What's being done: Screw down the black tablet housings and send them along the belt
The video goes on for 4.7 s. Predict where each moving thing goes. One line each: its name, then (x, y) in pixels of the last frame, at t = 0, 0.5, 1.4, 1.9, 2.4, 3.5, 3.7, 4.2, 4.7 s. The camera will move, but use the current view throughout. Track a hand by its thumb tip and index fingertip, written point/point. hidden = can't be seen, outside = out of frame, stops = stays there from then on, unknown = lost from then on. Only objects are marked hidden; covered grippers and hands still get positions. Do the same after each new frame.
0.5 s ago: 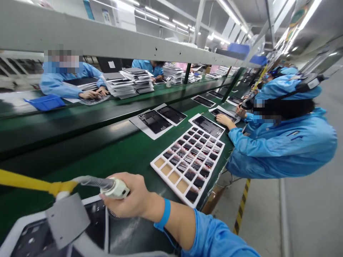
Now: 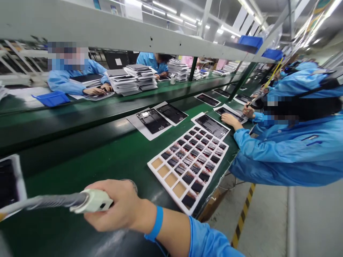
white electric screwdriver: (95, 201) (101, 202) (118, 194) (115, 193) (123, 186) (134, 176) (128, 178) (130, 177) (127, 181)
black tablet housing on white sheet: (12, 244) outside stops
black tablet housing on white sheet: (153, 120) (153, 120) (143, 126) (139, 127) (108, 142) outside outside outside outside
right hand: (82, 207)/(80, 194) (78, 218)/(85, 191) (93, 205)/(96, 194) (98, 203)/(98, 187) (108, 194)/(107, 181) (102, 192)/(123, 171) (98, 197)/(120, 176) (102, 190)/(119, 176) (106, 194)/(115, 184)

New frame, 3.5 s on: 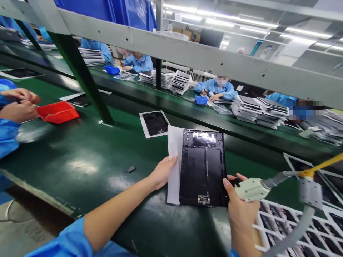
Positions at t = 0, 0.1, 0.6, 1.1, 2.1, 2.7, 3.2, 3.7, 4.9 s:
white electric screwdriver: (250, 190) (242, 186) (247, 188) (240, 187) (237, 189) (238, 193) (248, 189) (244, 189) (243, 190)
black tablet housing on white sheet: (155, 123) (155, 123) (155, 123) (155, 123) (148, 119) stops
black tablet housing on white sheet: (203, 168) (198, 168) (172, 193) (182, 198) (178, 198) stops
small black plastic part: hidden hidden hidden hidden hidden hidden hidden (130, 174) (164, 168)
left hand: (181, 155)/(183, 157) (180, 155)/(190, 161) (166, 189)/(167, 178) (177, 195)/(174, 176) (140, 127)/(136, 124) (144, 133)/(145, 132) (128, 173)/(133, 171) (130, 174)/(127, 178) (164, 166)/(163, 167)
right hand: (225, 176)/(234, 175) (221, 176)/(228, 175) (227, 175)/(232, 176) (223, 179)/(228, 178) (220, 179)/(224, 178) (220, 179)/(224, 178) (225, 178)/(235, 175) (221, 178)/(232, 175) (221, 179)/(230, 177)

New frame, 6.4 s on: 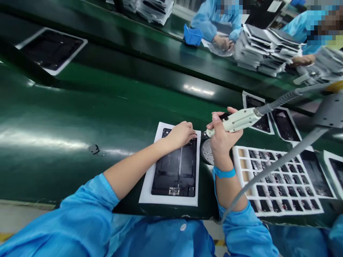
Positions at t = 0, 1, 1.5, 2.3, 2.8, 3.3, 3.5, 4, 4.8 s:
white electric screwdriver: (238, 121) (229, 122) (224, 123) (220, 121) (219, 122) (225, 122) stops
right hand: (215, 116)/(227, 111) (206, 117)/(217, 113) (205, 116)/(215, 114) (201, 115)/(210, 112) (202, 115)/(209, 112) (209, 114)/(217, 112) stops

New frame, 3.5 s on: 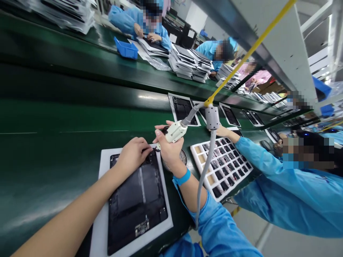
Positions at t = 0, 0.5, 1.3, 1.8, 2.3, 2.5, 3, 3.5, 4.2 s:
white electric screwdriver: (175, 132) (176, 133) (175, 134) (175, 134) (188, 141) (190, 140) (187, 141) (170, 130) hidden
right hand: (156, 130)/(165, 124) (157, 130)/(166, 124) (156, 131)/(167, 125) (158, 133)/(169, 127) (172, 138)/(181, 130) (172, 137)/(181, 130) (171, 136)/(178, 132) (150, 130)/(162, 117) unknown

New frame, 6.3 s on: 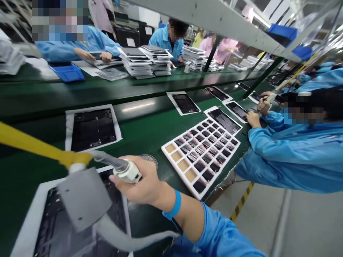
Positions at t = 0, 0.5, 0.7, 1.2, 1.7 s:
white electric screwdriver: (128, 171) (148, 168) (145, 169) (139, 170) (136, 168)
black tablet housing on white sheet: (93, 128) (93, 128) (93, 128) (93, 128) (41, 142)
right hand: (108, 182)/(112, 165) (120, 177)/(133, 161) (120, 180)/(134, 163) (117, 177)/(128, 165) (121, 174)/(125, 167)

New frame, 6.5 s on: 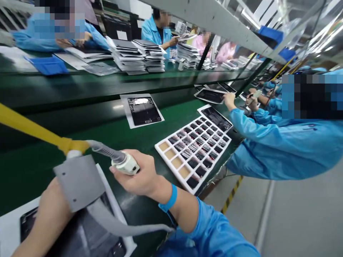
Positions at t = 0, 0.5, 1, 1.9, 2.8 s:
white electric screwdriver: (126, 164) (128, 165) (133, 157) (143, 145) (134, 149)

